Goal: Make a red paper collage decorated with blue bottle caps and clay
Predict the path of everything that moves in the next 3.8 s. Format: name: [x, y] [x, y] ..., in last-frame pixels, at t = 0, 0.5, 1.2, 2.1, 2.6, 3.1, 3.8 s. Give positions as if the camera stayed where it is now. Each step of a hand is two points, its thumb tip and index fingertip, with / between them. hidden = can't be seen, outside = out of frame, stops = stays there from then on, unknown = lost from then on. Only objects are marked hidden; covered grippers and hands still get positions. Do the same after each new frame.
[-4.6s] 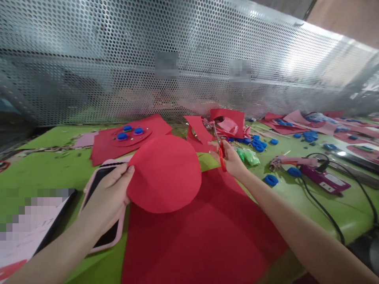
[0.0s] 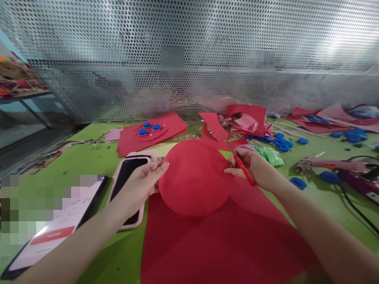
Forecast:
red paper circle: [195, 178] [202, 177] [195, 167] [191, 174] [185, 188] [214, 228] [213, 234]
red-handled scissors: [239, 161] [249, 147] [248, 148] [254, 165] [258, 178] [238, 155] [232, 151]
left hand: [173, 166]/[172, 163] [180, 177]/[174, 160] [174, 172]/[171, 160] [164, 164]/[160, 176] unknown
right hand: [221, 174]/[236, 165] [230, 161]/[245, 155] [232, 168]/[242, 159] unknown

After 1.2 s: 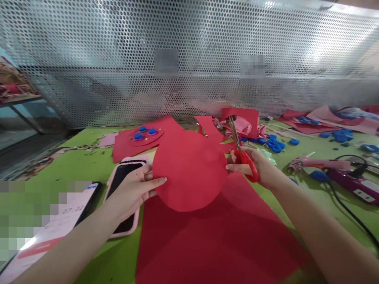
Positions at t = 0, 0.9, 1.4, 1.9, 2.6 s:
red paper circle: [190, 171] [185, 178] [180, 193] [209, 232] [208, 238]
red-handled scissors: [240, 151] [245, 167] [249, 180] [233, 157] [226, 154]
left hand: [169, 177]/[166, 165] [158, 169]/[155, 181] unknown

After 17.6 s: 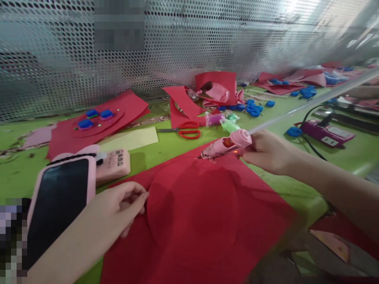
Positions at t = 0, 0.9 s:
pink hot glue gun: [228, 146] [256, 158]
right hand: [245, 155]/[238, 159] [277, 165]/[267, 169]

